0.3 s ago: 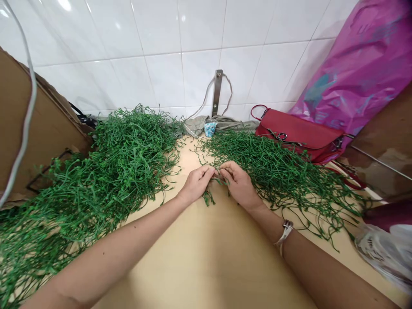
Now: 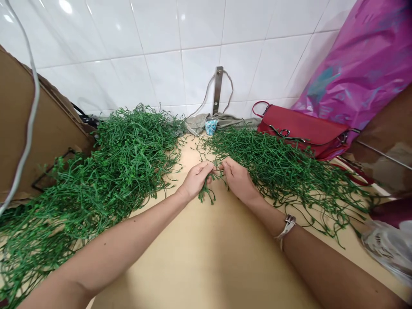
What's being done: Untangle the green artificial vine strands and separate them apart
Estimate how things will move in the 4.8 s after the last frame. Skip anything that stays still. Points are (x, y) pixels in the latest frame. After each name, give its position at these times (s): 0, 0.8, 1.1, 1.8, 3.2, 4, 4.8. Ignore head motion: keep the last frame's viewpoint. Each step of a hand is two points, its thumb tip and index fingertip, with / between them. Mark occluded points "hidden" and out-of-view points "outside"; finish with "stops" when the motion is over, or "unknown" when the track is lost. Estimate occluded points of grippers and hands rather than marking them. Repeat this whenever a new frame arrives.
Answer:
small bunch of green vine strands: (210, 184) (210, 179) (215, 178) (215, 184) (209, 183) (214, 192) (211, 188)
left hand: (218, 162)/(215, 173) (209, 162)/(213, 167) (216, 165)/(211, 159) (218, 169)/(213, 163) (215, 171)/(210, 163) (221, 175)/(222, 168) (215, 168)/(211, 161)
right hand: (223, 163)/(223, 171) (240, 155)/(238, 157) (260, 146)/(260, 134) (216, 171)/(216, 178) (216, 173)/(213, 171) (220, 179)/(220, 179) (212, 177)/(214, 180)

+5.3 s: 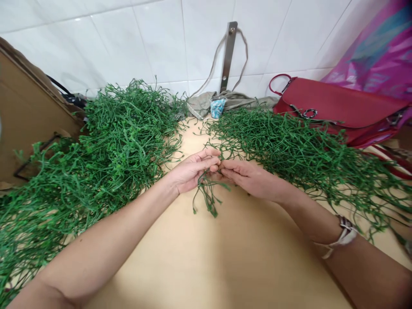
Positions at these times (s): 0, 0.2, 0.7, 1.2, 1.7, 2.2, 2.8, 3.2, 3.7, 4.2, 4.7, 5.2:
small bunch of green vine strands: (209, 187) (207, 190) (215, 183) (210, 182) (207, 182) (204, 176) (205, 170) (214, 167) (219, 174) (222, 180) (221, 174) (220, 175)
left hand: (221, 161)/(218, 154) (222, 166)/(219, 160) (219, 154)/(219, 148) (220, 150)/(215, 159) (218, 154)/(212, 172) (214, 151)/(208, 166) (200, 144)/(209, 148) (213, 167)/(220, 138) (222, 167)/(221, 157) (229, 170)/(221, 176) (227, 161)/(220, 166) (228, 166)/(220, 170)
right hand: (218, 172)/(217, 181) (223, 175)/(224, 186) (223, 158)/(231, 166) (226, 156)/(228, 167) (218, 163)/(222, 175) (225, 162)/(219, 173) (232, 159)/(228, 152) (244, 146)/(235, 146) (224, 163)/(219, 163) (248, 154)/(248, 154) (226, 158)/(226, 162) (234, 156)/(233, 160)

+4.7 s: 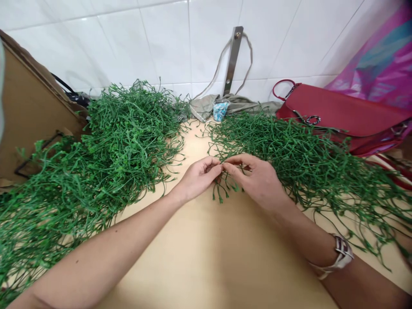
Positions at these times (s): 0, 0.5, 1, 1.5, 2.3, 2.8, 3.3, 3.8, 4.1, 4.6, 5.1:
left hand: (229, 166)/(222, 170) (231, 171)/(222, 174) (226, 161)/(224, 162) (228, 167)/(224, 158) (224, 166)/(220, 168) (225, 167)/(222, 169) (228, 171)/(224, 175) (227, 164)/(219, 169) (229, 166)/(220, 172) (231, 167)/(223, 174) (227, 166)/(226, 163)
right hand: (229, 162)/(228, 166) (237, 161)/(235, 165) (246, 151)/(245, 155) (229, 166)/(225, 167) (227, 164)/(227, 165) (231, 165)/(229, 168) (266, 149)/(267, 153) (227, 163)/(227, 163) (235, 164)/(232, 167) (272, 143)/(273, 143) (226, 165)/(226, 167)

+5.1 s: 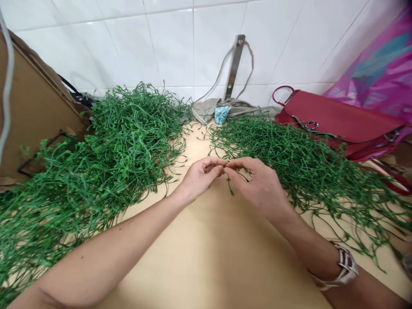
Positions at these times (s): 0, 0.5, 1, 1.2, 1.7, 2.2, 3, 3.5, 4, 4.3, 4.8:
small bunch of green vine strands: (227, 174) (227, 173) (225, 173) (222, 175) (205, 159) (220, 161) (208, 149) hidden hidden hidden hidden
tangled clump of green vine strands: hidden hidden hidden hidden hidden hidden hidden hidden hidden (168, 128) (140, 62)
left hand: (228, 168)/(228, 165) (228, 172)/(226, 163) (230, 170)/(228, 166) (231, 168)/(224, 167) (212, 150)/(205, 156) (227, 159)/(217, 164) (213, 149)/(208, 159) (230, 139)/(221, 149) unknown
right hand: (228, 167)/(227, 169) (230, 167)/(227, 171) (230, 170)/(228, 176) (224, 174)/(225, 181) (217, 183)/(213, 189) (230, 164)/(226, 174) (220, 173)/(217, 174) (239, 159)/(233, 155) (234, 166)/(227, 163) (234, 166)/(227, 163) (238, 164)/(229, 160)

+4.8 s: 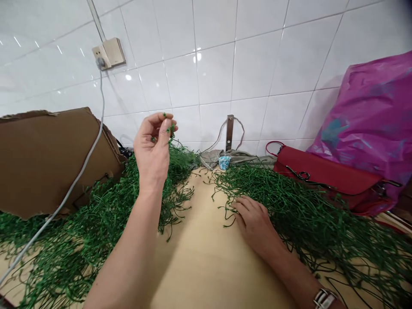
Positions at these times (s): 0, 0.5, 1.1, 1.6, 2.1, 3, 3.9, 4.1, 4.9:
tangled clump of green vine strands: (167, 142) (204, 191) (227, 204) (215, 199) (218, 201) (223, 205) (223, 205) (225, 211) (227, 211)
left hand: (171, 121)/(173, 119) (275, 192)/(279, 187) (231, 198)/(222, 206) (214, 185)/(226, 183) (234, 190)/(229, 195) (237, 198)/(235, 198) (233, 196)/(230, 199) (237, 203)/(234, 204) (240, 204)/(236, 203)

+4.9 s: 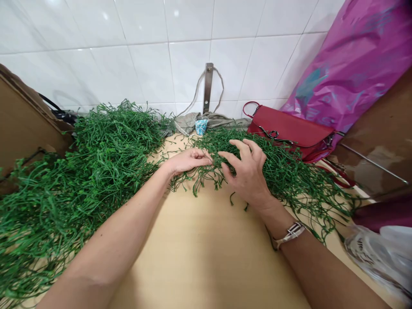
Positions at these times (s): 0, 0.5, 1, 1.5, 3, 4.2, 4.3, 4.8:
left hand: (216, 165)/(212, 165) (218, 168)/(212, 169) (217, 169)/(212, 168) (214, 160)/(209, 160) (224, 159)/(214, 160) (223, 157)/(215, 160) (226, 159)/(217, 162) (224, 161)/(215, 164)
right hand: (225, 162)/(219, 155) (229, 160)/(226, 163) (239, 152)/(235, 159) (232, 154)/(227, 149) (225, 155)/(225, 161) (233, 158)/(232, 163) (238, 156)/(236, 162) (284, 146)/(283, 149)

